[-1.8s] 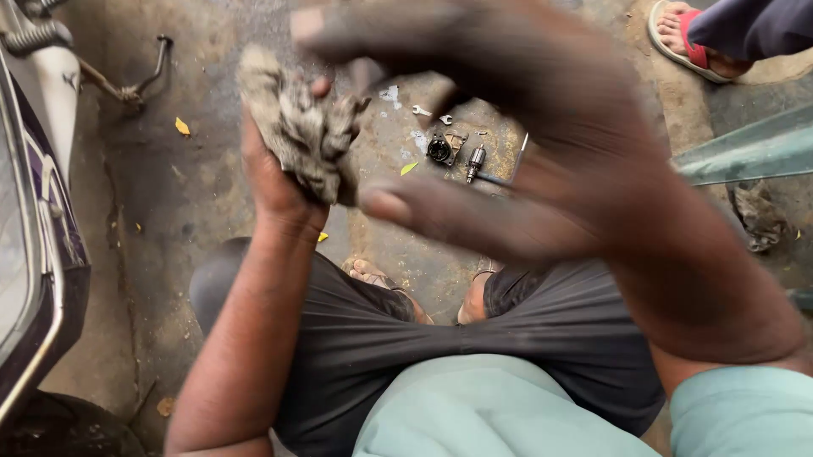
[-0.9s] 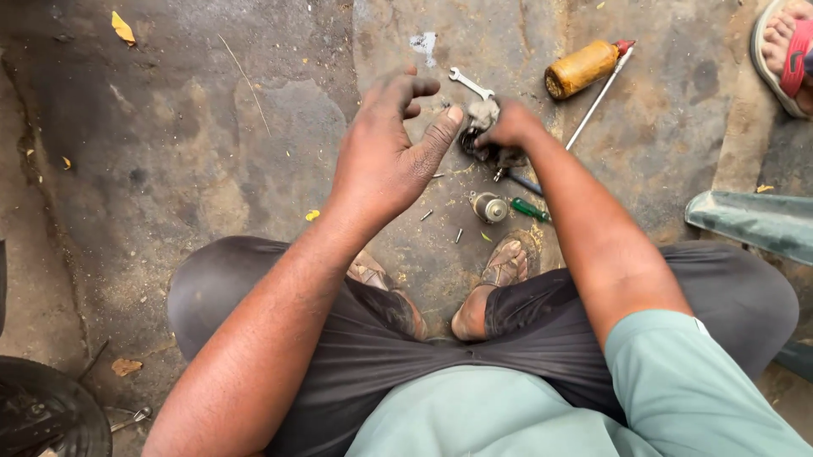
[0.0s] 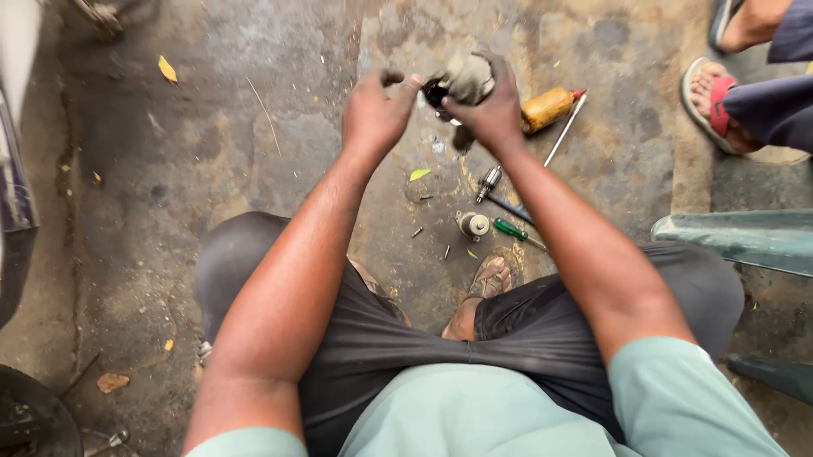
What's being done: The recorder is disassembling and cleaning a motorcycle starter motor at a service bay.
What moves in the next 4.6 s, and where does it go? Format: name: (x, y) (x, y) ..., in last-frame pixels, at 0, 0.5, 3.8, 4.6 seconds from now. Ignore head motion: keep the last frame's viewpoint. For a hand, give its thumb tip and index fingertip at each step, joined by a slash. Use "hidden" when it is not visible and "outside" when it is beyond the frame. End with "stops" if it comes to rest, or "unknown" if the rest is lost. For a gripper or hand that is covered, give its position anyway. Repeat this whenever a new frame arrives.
dirty grey cloth rag: (467, 84) (514, 140) (421, 255) (506, 290)
starter motor end housing: (438, 96) (452, 167) hidden (392, 194)
left hand: (420, 82)/(396, 78) (432, 136)/(469, 137) unknown
right hand: (448, 102)/(477, 52) (523, 122)/(527, 120) (405, 256)/(398, 224) (487, 283)/(489, 275)

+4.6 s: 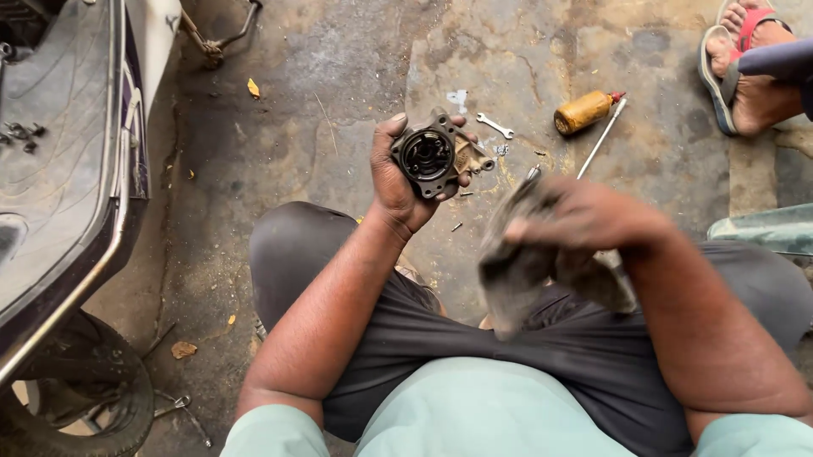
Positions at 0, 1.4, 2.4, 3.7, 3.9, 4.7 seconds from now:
dirty grey cloth rag: (533, 254) (525, 175) (493, 195) (495, 181) (493, 186) (471, 203)
starter motor end housing: (429, 155) (468, 183) (440, 184) (448, 165) (447, 162) (462, 153)
left hand: (393, 115)/(455, 117) (448, 141)/(476, 154) (448, 146)/(467, 160) (427, 125)/(467, 134) (425, 125)/(463, 136) (448, 132)/(474, 135)
right hand: (515, 244)/(517, 241) (512, 159)/(520, 152) (506, 172)/(514, 151) (479, 167)/(496, 159) (476, 173)/(492, 167) (468, 205)/(469, 156)

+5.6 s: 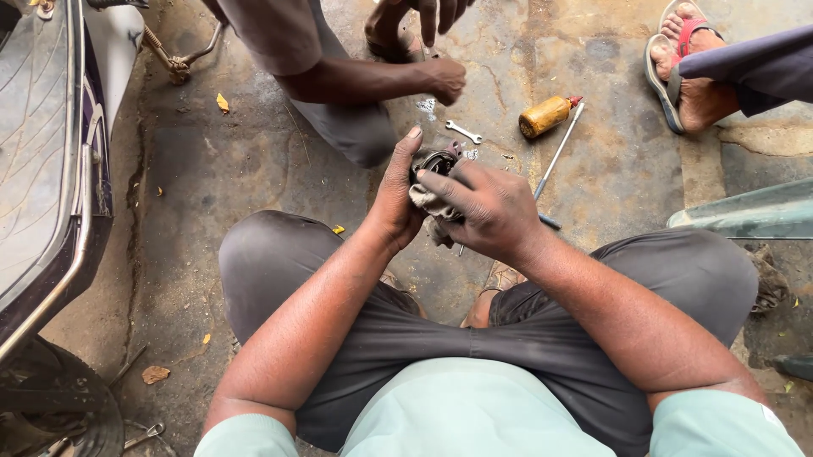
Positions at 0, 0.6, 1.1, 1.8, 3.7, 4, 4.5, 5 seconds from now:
dirty grey cloth rag: (436, 209) (479, 197) (486, 209) (488, 214) (479, 179) (484, 145) (465, 210) (462, 200)
starter motor end housing: (434, 165) (433, 180) (442, 191) (452, 190) hidden (433, 135) (412, 162) (418, 170)
left hand: (411, 133)/(451, 148) (407, 132)/(449, 147) (426, 140)/(467, 181) (449, 162)/(461, 180) unknown
right hand: (438, 217)/(421, 172) (467, 181)/(468, 155) (469, 180)/(472, 159) (476, 168)/(480, 154) (431, 136)/(418, 104) (472, 137)/(471, 97) (445, 178)/(447, 131) (442, 178)/(445, 136)

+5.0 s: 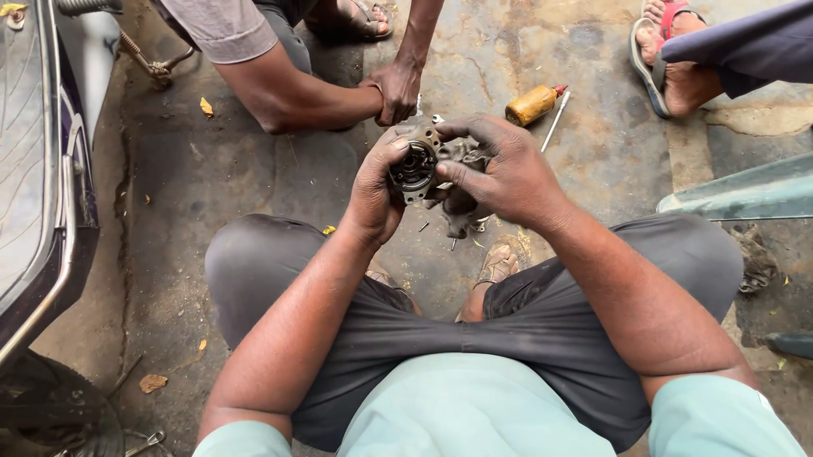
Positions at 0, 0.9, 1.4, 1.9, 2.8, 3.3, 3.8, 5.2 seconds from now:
dirty grey cloth rag: (461, 193) (432, 210) (443, 204) (443, 213) (477, 206) (473, 209) (469, 217) (453, 215)
starter motor end housing: (415, 165) (417, 149) (422, 156) (427, 159) (434, 173) (434, 183) (431, 189) (417, 162)
left hand: (397, 141)/(422, 128) (390, 131)/(424, 131) (398, 140)/(427, 130) (409, 155)/(426, 134) (413, 164)/(440, 143) (420, 171)/(441, 151) (422, 173)/(442, 161) (395, 144)/(425, 137)
right hand: (441, 172)/(442, 129) (422, 182)/(436, 171) (428, 183)/(429, 150) (429, 187)/(429, 134) (457, 157)/(457, 136) (453, 166)/(460, 153) (448, 172)/(453, 157) (447, 162)/(446, 119)

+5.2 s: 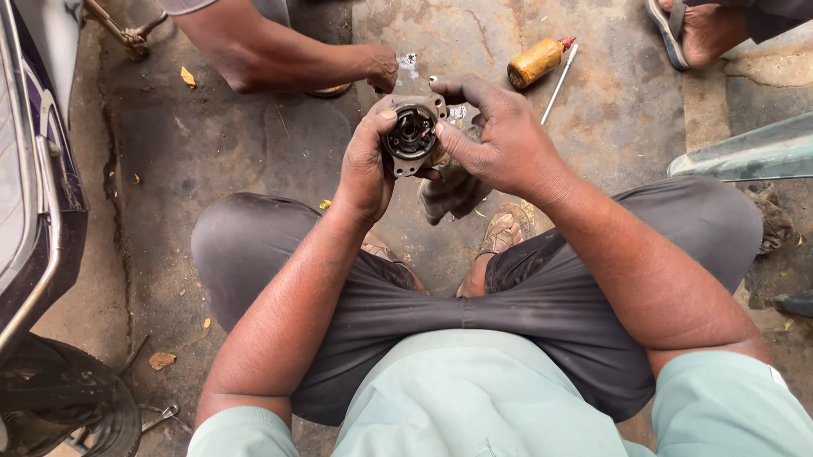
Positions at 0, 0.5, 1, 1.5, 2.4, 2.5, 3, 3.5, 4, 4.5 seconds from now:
dirty grey cloth rag: (452, 188) (473, 186) (468, 191) (477, 193) (489, 200) (488, 200) (628, 87) (662, 79) (692, 71) outside
starter motor end housing: (412, 132) (426, 153) (431, 168) (439, 171) (421, 171) (422, 170) (411, 150) (381, 144) (386, 131) (367, 145)
left hand: (386, 113)/(419, 105) (412, 138)/(430, 123) (428, 152)/(438, 135) (426, 155)/(444, 130) (408, 146)/(434, 135) (407, 141)/(432, 139) (386, 126)/(415, 127) (352, 120)/(395, 113) (347, 110)/(398, 95) (326, 130)/(377, 103)
right hand: (444, 130)/(441, 83) (451, 142)/(440, 111) (452, 147)/(444, 131) (455, 149)/(448, 128) (443, 152)/(440, 132) (445, 147)/(445, 120) outside unknown

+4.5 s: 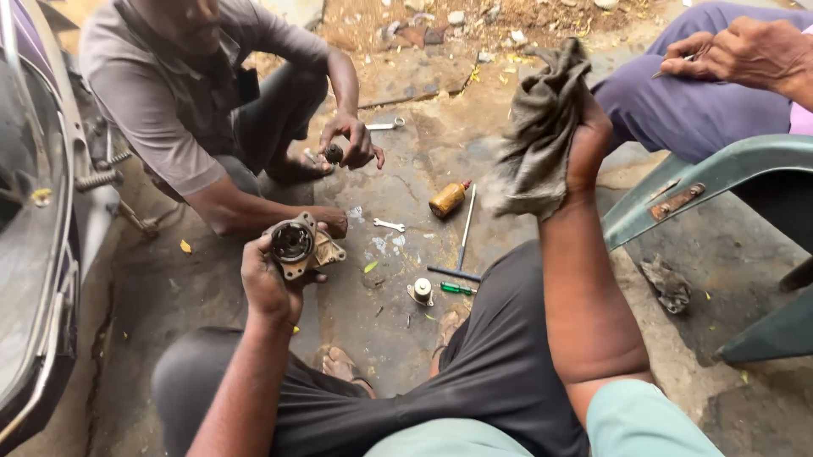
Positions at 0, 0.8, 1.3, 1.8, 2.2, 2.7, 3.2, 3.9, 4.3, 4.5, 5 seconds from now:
dirty grey cloth rag: (540, 133) (442, 171) (342, 161) (346, 171) (384, 190) (397, 187) (397, 194) (433, 199) (354, 255) (392, 280) (347, 242)
starter motor end housing: (296, 244) (289, 199) (309, 244) (325, 259) (380, 319) (391, 367) (385, 364) (338, 329) stops
starter motor armature: (334, 154) (334, 154) (341, 164) (347, 174) (353, 183) (365, 186) (371, 193) (341, 240) (343, 249) hidden hidden
left hand: (265, 236)/(303, 217) (264, 183)/(302, 172) (284, 223)/(319, 220) (299, 232)/(319, 234) (386, 290)/(372, 288) (397, 356)/(388, 349) (375, 366)/(373, 358) (336, 216)/(349, 237) (337, 219)/(343, 222) (353, 231)/(345, 234) (334, 223)/(332, 223)
right hand: (579, 77)/(557, 68) (415, 143)/(414, 141) (351, 184)/(341, 158) (338, 180)/(329, 152) (358, 173)/(368, 160) (372, 175)/(375, 162) (374, 189)/(371, 172) (415, 148)/(438, 158) (356, 238)/(353, 224) (367, 230)/(372, 234) (349, 245)/(338, 227)

